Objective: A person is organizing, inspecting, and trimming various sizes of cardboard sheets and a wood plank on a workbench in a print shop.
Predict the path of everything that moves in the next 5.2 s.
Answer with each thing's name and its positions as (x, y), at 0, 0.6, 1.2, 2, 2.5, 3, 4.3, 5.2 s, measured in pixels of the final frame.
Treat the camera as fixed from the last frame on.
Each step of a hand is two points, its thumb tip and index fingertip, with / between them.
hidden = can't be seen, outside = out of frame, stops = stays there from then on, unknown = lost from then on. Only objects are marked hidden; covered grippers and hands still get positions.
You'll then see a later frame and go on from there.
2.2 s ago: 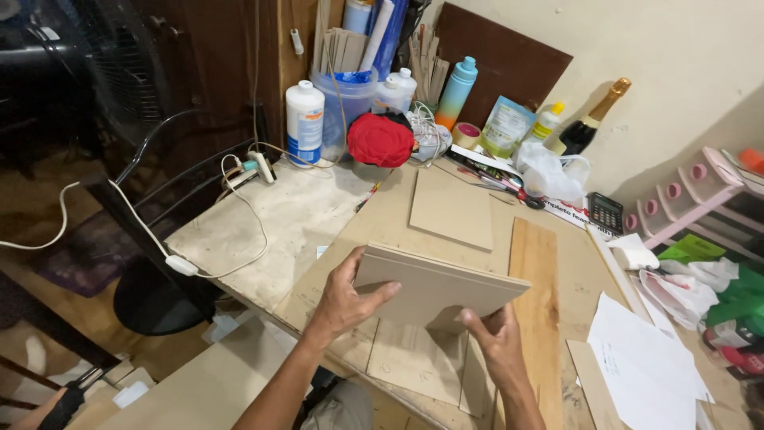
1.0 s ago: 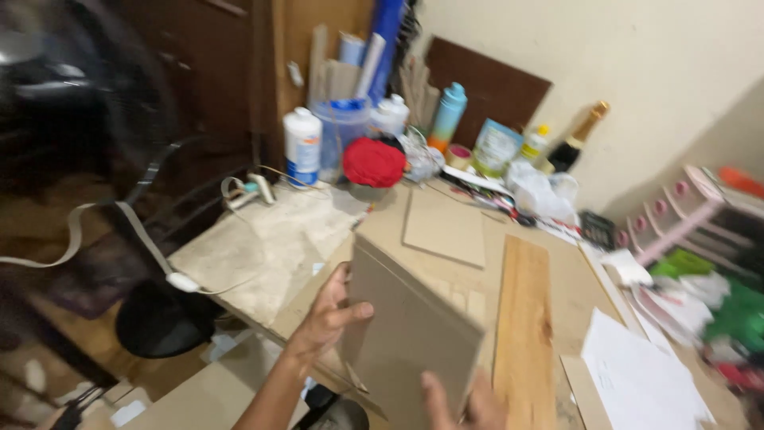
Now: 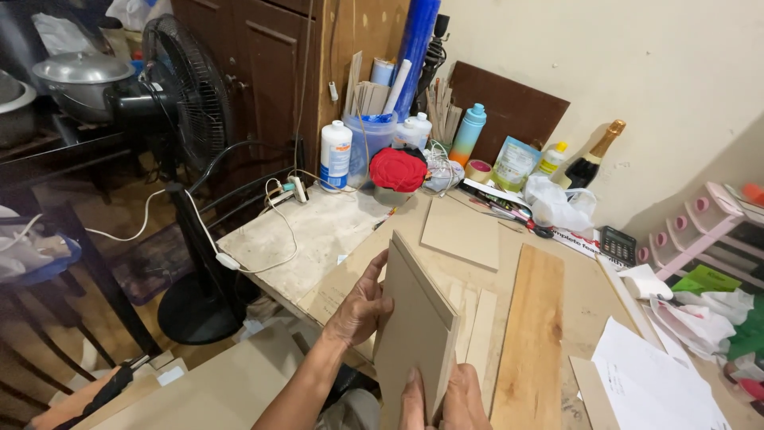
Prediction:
stack of square cardboard sheets with pencil arrow: (415, 332) (440, 288) (427, 296) (451, 324) (451, 322) (450, 317) (451, 343) (442, 296)
left hand: (390, 303)/(394, 251) (405, 280)/(399, 262) (388, 300)/(381, 279) (419, 305)/(391, 270) (417, 305)/(394, 267) (412, 305)/(390, 264) (412, 321)/(391, 292) (405, 289)/(401, 271)
right hand: (416, 370)/(431, 351) (478, 315)/(487, 294) (463, 340)/(468, 327) (484, 330)/(488, 327) (485, 329)/(491, 325) (485, 321)/(497, 316) (484, 352)/(485, 348) (469, 330)/(476, 321)

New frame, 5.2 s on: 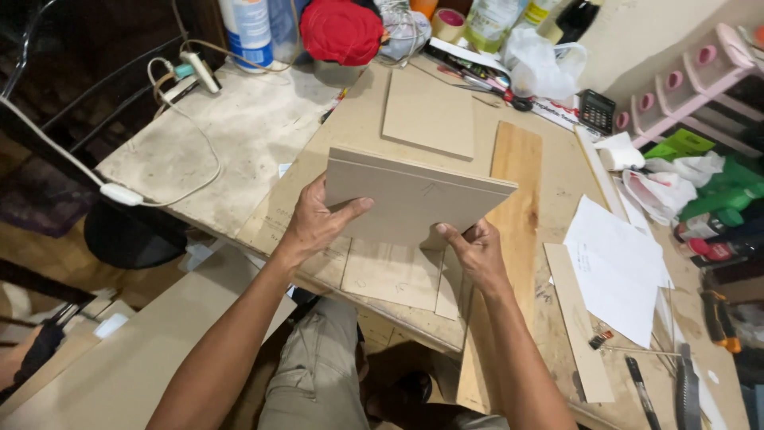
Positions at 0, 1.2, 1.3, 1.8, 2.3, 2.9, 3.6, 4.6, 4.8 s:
stack of square cardboard sheets with pencil arrow: (412, 203) (482, 276) (482, 276) (464, 274) (467, 277) (466, 279) (463, 270) stops
left hand: (366, 205)/(359, 180) (501, 252)/(502, 230) (500, 250)/(504, 222) (490, 250)/(496, 224) (488, 252)/(494, 226) (485, 250)/(502, 255) (485, 326)/(499, 250) (506, 333)/(520, 250) (507, 330)/(519, 246)
right hand: (443, 234)/(450, 224) (451, 346)/(463, 352) (458, 348)/(466, 348) (440, 396)/(437, 377) (476, 350)/(471, 324) (460, 351)/(461, 328) (604, 414)/(607, 403) (665, 403)/(680, 393) (657, 390)/(681, 380)

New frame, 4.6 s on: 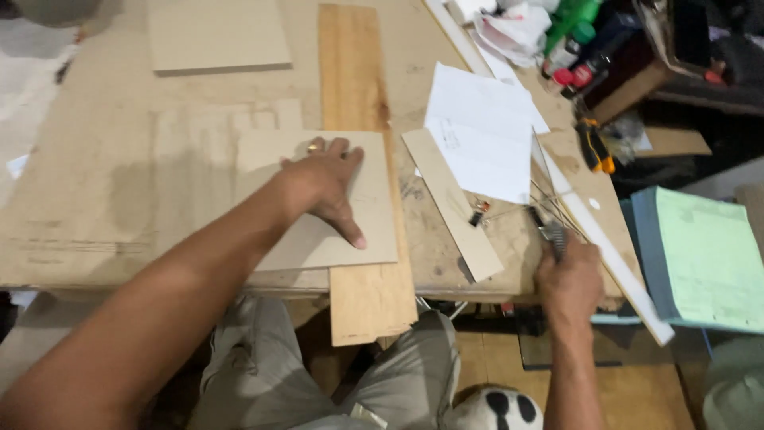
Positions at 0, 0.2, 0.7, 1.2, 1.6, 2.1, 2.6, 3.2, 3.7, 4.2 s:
utility knife with black grip: (554, 239) (553, 240) (415, 186) (421, 184) (464, 248) (515, 162) (556, 125) (609, 115) (612, 117) (613, 111)
orange and black pliers: (593, 145) (593, 145) (593, 145) (593, 145) (593, 145) (593, 145) (609, 124) (700, 158) (719, 119) (727, 91)
left hand: (360, 250)/(359, 150) (361, 246)/(359, 146) (363, 236)/(361, 143) (364, 231)/(361, 146) (385, 233)/(368, 148) (534, 139)/(533, 169) (581, 91)/(576, 140) (653, 74)/(623, 100) (642, 84)/(624, 83) (639, 78)/(630, 78)
right hand: (548, 247)/(561, 232) (530, 241)/(555, 220) (408, 184)/(418, 174) (418, 169)/(410, 180) (474, 236)/(464, 236) (600, 174)/(593, 189) (607, 141)/(614, 124) (706, 177)/(663, 176) (727, 154)/(679, 135) (729, 142)/(685, 114)

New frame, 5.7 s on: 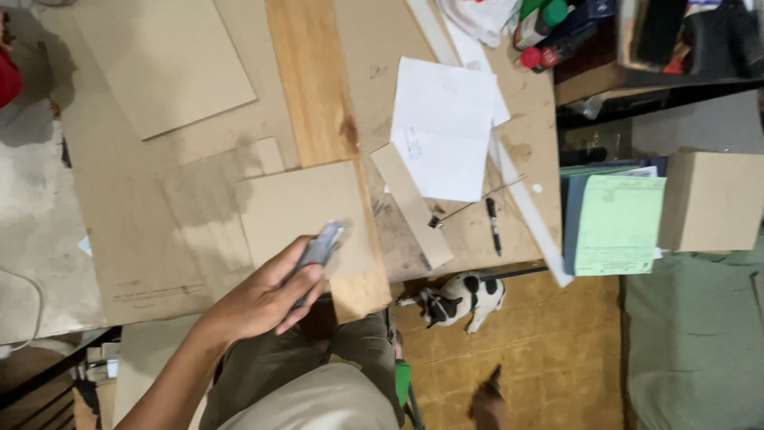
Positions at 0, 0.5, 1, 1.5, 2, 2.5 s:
utility knife with black grip: (315, 259) (263, 283) (367, 243) (393, 236) (326, 243) (306, 250)
orange and black pliers: (491, 392) (434, 343) (538, 163) (531, 158) stops
left hand: (319, 271)/(342, 261) (271, 276)/(291, 264) (370, 254)/(377, 229) (396, 245)/(407, 232) (332, 247)/(348, 248) (308, 256)/(324, 258)
right hand: (484, 379)/(490, 379) (424, 343)/(425, 327) (532, 173)/(548, 168) (419, 252)/(399, 240) (402, 210)/(397, 206) (385, 186)/(388, 190)

